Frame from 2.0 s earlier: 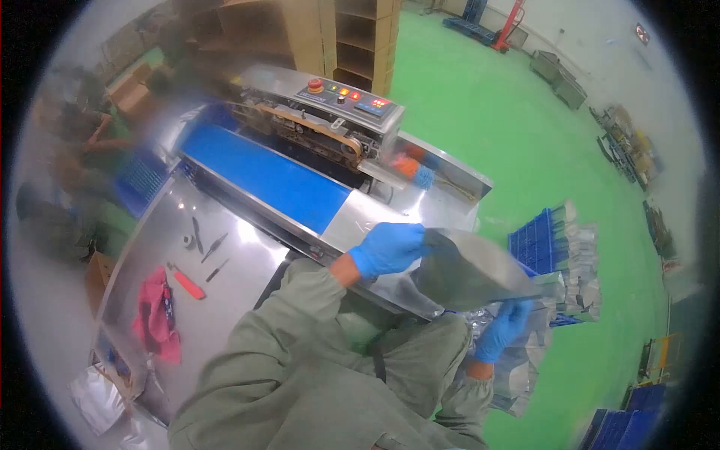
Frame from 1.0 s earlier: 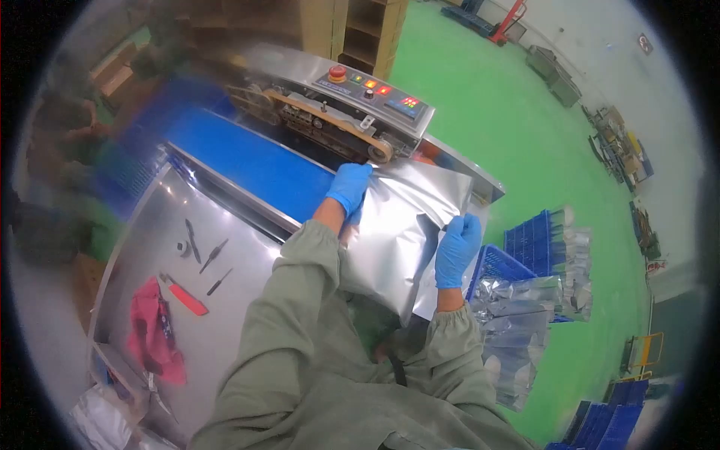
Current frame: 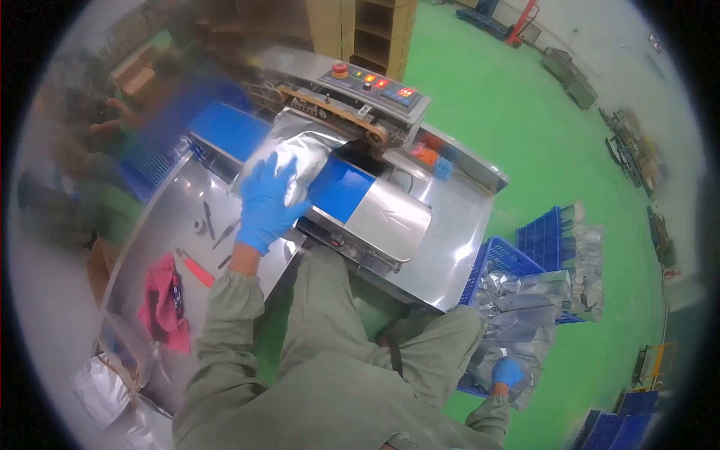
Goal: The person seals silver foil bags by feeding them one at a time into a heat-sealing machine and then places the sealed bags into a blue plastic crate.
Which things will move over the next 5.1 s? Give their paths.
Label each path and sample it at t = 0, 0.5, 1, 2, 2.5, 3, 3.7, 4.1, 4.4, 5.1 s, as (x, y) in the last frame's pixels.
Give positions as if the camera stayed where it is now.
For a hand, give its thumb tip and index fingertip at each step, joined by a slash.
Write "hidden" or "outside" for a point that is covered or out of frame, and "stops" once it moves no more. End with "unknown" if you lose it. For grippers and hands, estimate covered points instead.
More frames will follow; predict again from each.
silver foil bag: (288, 160) (249, 146) (249, 146) hidden hidden hidden hidden hidden hidden hidden
silver foil bag: (506, 358) (531, 325) (510, 291) (501, 266) (406, 213) (369, 190) (287, 159) (210, 171) stops
silver foil bag with label: hidden hidden hidden hidden hidden hidden (504, 353) (515, 334) (538, 310) (481, 280)
left hand: (297, 198)/(291, 159) (389, 260)/(397, 224) (482, 289)/(493, 260) (455, 234)/(454, 231) (383, 168)/(381, 175) (355, 142)/(352, 149) (291, 215)/(272, 192) (293, 241)/(281, 217) (385, 264)/(382, 238) (470, 249)/(468, 233)
right hand: (499, 361)/(501, 365) (564, 316)/(561, 312) (551, 261)/(538, 252) (542, 288)/(547, 276) (462, 214)/(459, 221) (433, 192)/(430, 198) (495, 369)/(510, 365) (528, 338)/(529, 344) (569, 305)/(568, 312) (505, 303)/(507, 301)

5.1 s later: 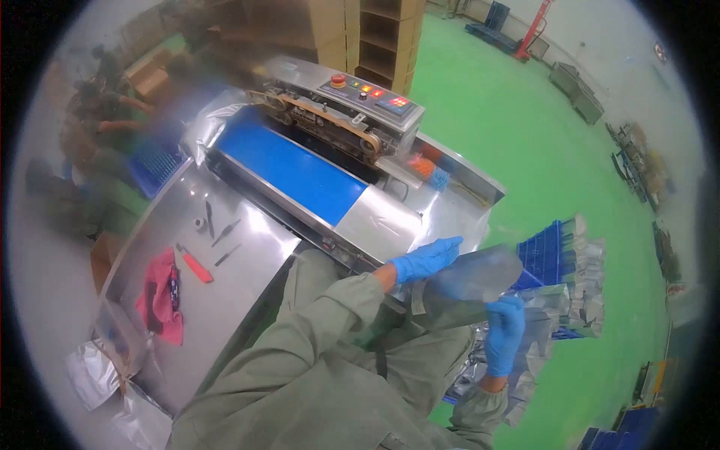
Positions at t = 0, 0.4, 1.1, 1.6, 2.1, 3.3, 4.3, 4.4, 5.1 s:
silver foil bag with label: (467, 287) (464, 298) (450, 246) (397, 222) (360, 207) (183, 138) stops
silver foil bag: hidden hidden hidden hidden (501, 282) (530, 306) (519, 311) (524, 313) (534, 287)
left hand: (458, 256)/(458, 241) (472, 274)/(472, 270) (398, 223)/(408, 219) (367, 175)/(372, 182) (335, 147)/(336, 158) (268, 208)/(243, 179) unknown
right hand: (491, 311)/(493, 308) (485, 323)/(498, 315) (510, 276)/(502, 275) (448, 205)/(441, 217) (407, 182)/(397, 193) (556, 306)/(572, 300) (539, 316)/(547, 316) (541, 316)/(545, 319) (573, 261)/(573, 269)

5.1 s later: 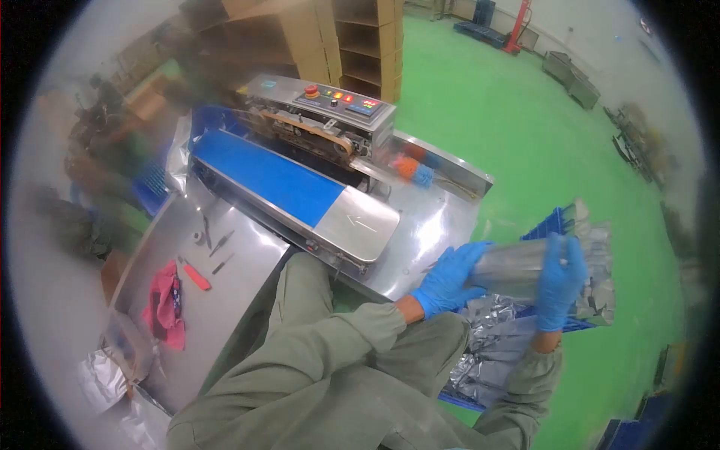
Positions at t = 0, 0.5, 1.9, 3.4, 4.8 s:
silver foil bag: (512, 270) (462, 259) (343, 207) (261, 162) (182, 137)
silver foil bag: hidden hidden (475, 314) (516, 338) (443, 246)
left hand: (482, 291)/(484, 244) (435, 262)/(438, 237) (350, 172)/(353, 183) (257, 201)/(240, 178) (440, 250)/(446, 229)
right hand: (554, 238)/(555, 247) (530, 254)/(544, 225) (431, 205)/(429, 214) (545, 322)/(562, 322) (514, 238)/(524, 213)

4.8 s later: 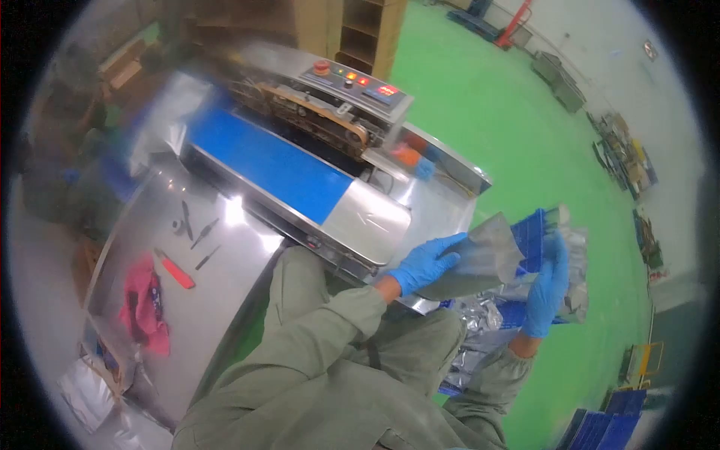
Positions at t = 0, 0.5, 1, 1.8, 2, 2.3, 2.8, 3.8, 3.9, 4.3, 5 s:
silver foil bag: (472, 261) (476, 276) (403, 220) (336, 199) (313, 185) (289, 164) (176, 114) (176, 114) (176, 114) (176, 114) hidden
silver foil bag: hidden hidden hidden hidden hidden (488, 375) (505, 369) (462, 264) (463, 269) (474, 268) (372, 211)
left hand: (457, 258)/(461, 236) (455, 262)/(464, 250) (373, 157)/(379, 166) (319, 135)/(317, 145) (294, 137)/(291, 134) (264, 178)/(250, 155) (309, 199)/(299, 171) (435, 264)/(440, 234) (436, 266)/(445, 238) (438, 262)/(447, 242) (357, 164)/(357, 175)
right hand: (533, 257)/(543, 233) (498, 296)/(497, 288) (473, 221)/(465, 233) (427, 205)/(416, 209) (505, 280)/(499, 278) (503, 363)/(520, 362) (545, 353)/(544, 360) (539, 251)/(539, 234) (500, 259)/(498, 245) (501, 287)/(501, 279) (439, 217)/(437, 227)

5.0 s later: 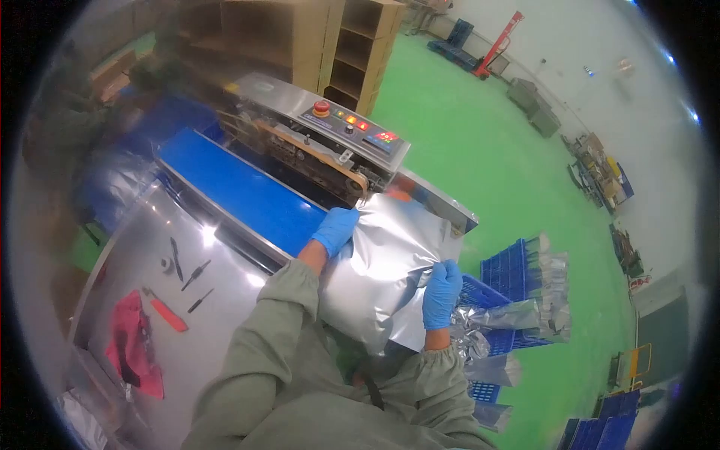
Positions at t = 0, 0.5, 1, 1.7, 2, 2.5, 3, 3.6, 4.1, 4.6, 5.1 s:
silver foil bag: (385, 268) (337, 245) (307, 220) (224, 227) (224, 227) (224, 227) hidden hidden hidden hidden hidden
silver foil bag with label: (491, 416) (491, 416) (491, 416) (489, 424) (487, 421) (546, 359) (500, 341) (501, 322) (390, 266) (343, 247) (320, 221)
left hand: (357, 212)/(355, 222) (317, 180)/(314, 194) (267, 213)/(255, 188) (265, 295)/(244, 265) (268, 315)/(252, 291) (461, 316)/(467, 280) (444, 311)/(448, 287) (427, 277)/(429, 274) (355, 210)/(354, 219) (320, 185)/(319, 196) (261, 223)/(251, 199)
right hand: (439, 265)/(436, 274) (402, 242)/(393, 247) (478, 403)/(493, 400) (496, 403)/(517, 404) (523, 392)/(527, 394) (571, 342)/(577, 341) (495, 328)/(494, 324) (527, 318)/(522, 317) (440, 258)/(433, 268) (406, 230)/(397, 238) (469, 383)/(467, 384)

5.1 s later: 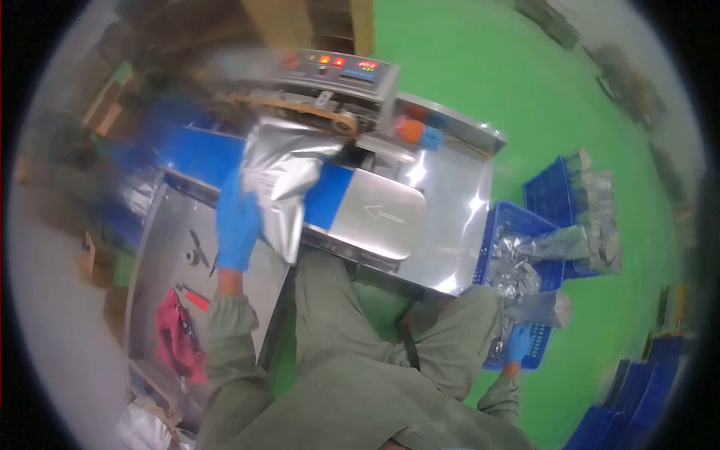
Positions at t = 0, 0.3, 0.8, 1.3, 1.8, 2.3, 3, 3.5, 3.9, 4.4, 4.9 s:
silver foil bag with label: (283, 180) (323, 167) (323, 167) (323, 167) (323, 167) hidden hidden hidden hidden hidden hidden
silver foil bag: (557, 244) (557, 244) (555, 245) (559, 246) (505, 238) (483, 252) (410, 212) (373, 204) (312, 191) (249, 173) (249, 173)
silver foil bag: (540, 308) (540, 308) (540, 308) (540, 308) (540, 308) (540, 308) (540, 308) (540, 308) (540, 308) (543, 310) (562, 291)
left hand: (249, 195)/(235, 174) (300, 298)/(280, 278) (320, 318)/(306, 296) (456, 294)/(465, 261) (471, 285)/(465, 243) (466, 272)/(465, 252) (360, 155)/(365, 164) (332, 143)/(337, 152) (279, 152)/(272, 146) (267, 245)/(242, 222) (449, 288)/(447, 247)
right hand: (516, 327)/(514, 327) (493, 346)/(496, 346) (568, 239)/(581, 239) (599, 224)/(596, 223) (503, 254)/(504, 262) (508, 243)/(504, 227) (475, 189)/(477, 206) (432, 170)/(430, 179) (510, 230)/(510, 223) (550, 311)/(563, 312) (596, 282)/(594, 285)

